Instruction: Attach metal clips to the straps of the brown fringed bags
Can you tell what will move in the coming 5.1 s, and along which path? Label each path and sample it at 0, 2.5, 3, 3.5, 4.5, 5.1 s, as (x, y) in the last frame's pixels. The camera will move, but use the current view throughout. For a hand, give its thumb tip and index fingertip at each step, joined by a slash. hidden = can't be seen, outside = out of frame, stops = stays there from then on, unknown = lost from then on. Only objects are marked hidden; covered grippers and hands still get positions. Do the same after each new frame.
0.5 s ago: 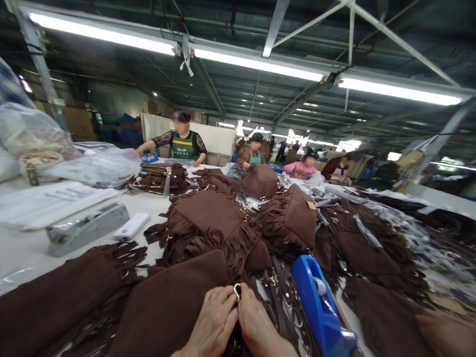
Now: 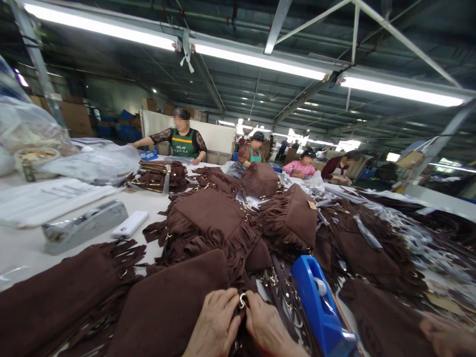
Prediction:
brown fringed bag: (173, 307) (186, 277) (177, 285) (178, 286) (176, 303) (196, 304)
brown strap with metal clip: (243, 300) hidden hidden (243, 292) (269, 298) (269, 314)
left hand: (234, 314)/(241, 298) (213, 289)/(226, 274) (223, 268)/(225, 251) (219, 280)/(223, 270) (234, 280)/(238, 293) (243, 326)/(250, 308)

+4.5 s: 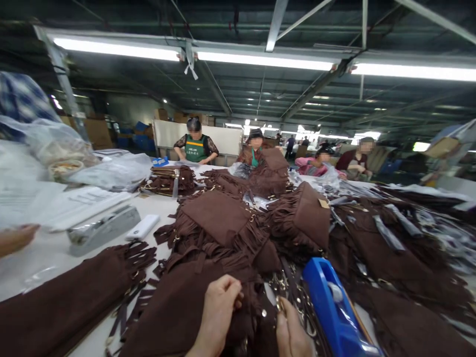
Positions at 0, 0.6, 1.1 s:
brown fringed bag: (182, 307) (202, 309) (196, 310)
brown strap with metal clip: (280, 306) (279, 324) (251, 309)
left hand: (241, 285)/(245, 300) (251, 335)/(258, 316) (242, 304)/(241, 312)
right hand: (283, 317)/(276, 301) (284, 339)/(277, 317) (256, 319)/(249, 301)

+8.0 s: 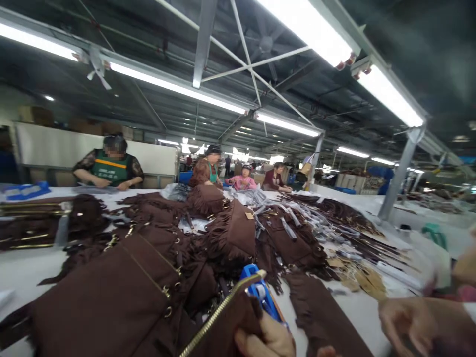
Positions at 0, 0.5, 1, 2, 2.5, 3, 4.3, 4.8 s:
brown fringed bag: hidden outside outside outside outside outside (88, 346) (117, 341)

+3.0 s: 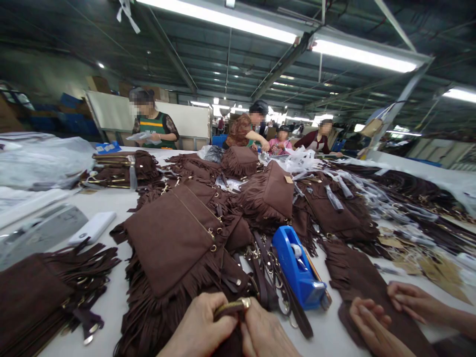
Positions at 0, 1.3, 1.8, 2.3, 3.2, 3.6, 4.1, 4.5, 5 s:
brown fringed bag: (227, 339) (156, 260) (177, 259) (172, 258) (175, 268) (173, 266) (170, 266) stops
brown strap with metal clip: hidden hidden hidden (250, 292) (233, 282) (224, 284) (228, 301) (231, 302) (229, 305)
left hand: (233, 321)/(226, 327) (110, 258)/(111, 252) (192, 297)/(201, 277) (201, 292)/(213, 279) (218, 295)/(224, 288) (215, 297)/(223, 287) (219, 307)/(222, 289) (223, 296)/(224, 305) (223, 299)/(228, 305)

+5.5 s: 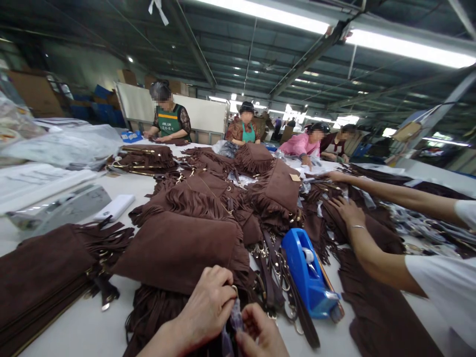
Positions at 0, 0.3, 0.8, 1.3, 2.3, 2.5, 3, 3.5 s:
brown strap with metal clip: (235, 297) (238, 306) (234, 284) (236, 288) (232, 287) (230, 286) (231, 291) hidden
left hand: (229, 296)/(233, 307) (231, 296)/(234, 308) (225, 279)/(233, 284) (230, 286)/(235, 295) (222, 282)/(228, 288) (221, 279)/(225, 287) (221, 285)/(231, 279) (229, 288)/(238, 288)
right hand: (235, 336)/(242, 327) (241, 335)/(246, 328) (235, 332)/(236, 314) (241, 312)/(233, 304) (232, 292)/(227, 303) (230, 290)/(226, 300) (239, 307)/(234, 305) (248, 309)/(239, 296)

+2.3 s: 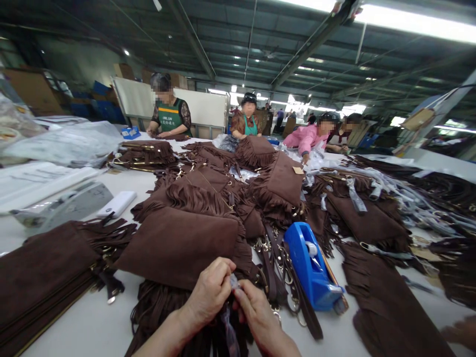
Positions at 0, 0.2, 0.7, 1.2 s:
left hand: (223, 277)/(229, 283) (222, 274)/(226, 282) (222, 280)/(232, 274) (230, 283)/(239, 283)
right hand: (233, 287)/(229, 297) (231, 285)/(228, 295) (241, 302)/(236, 300) (250, 303)/(241, 291)

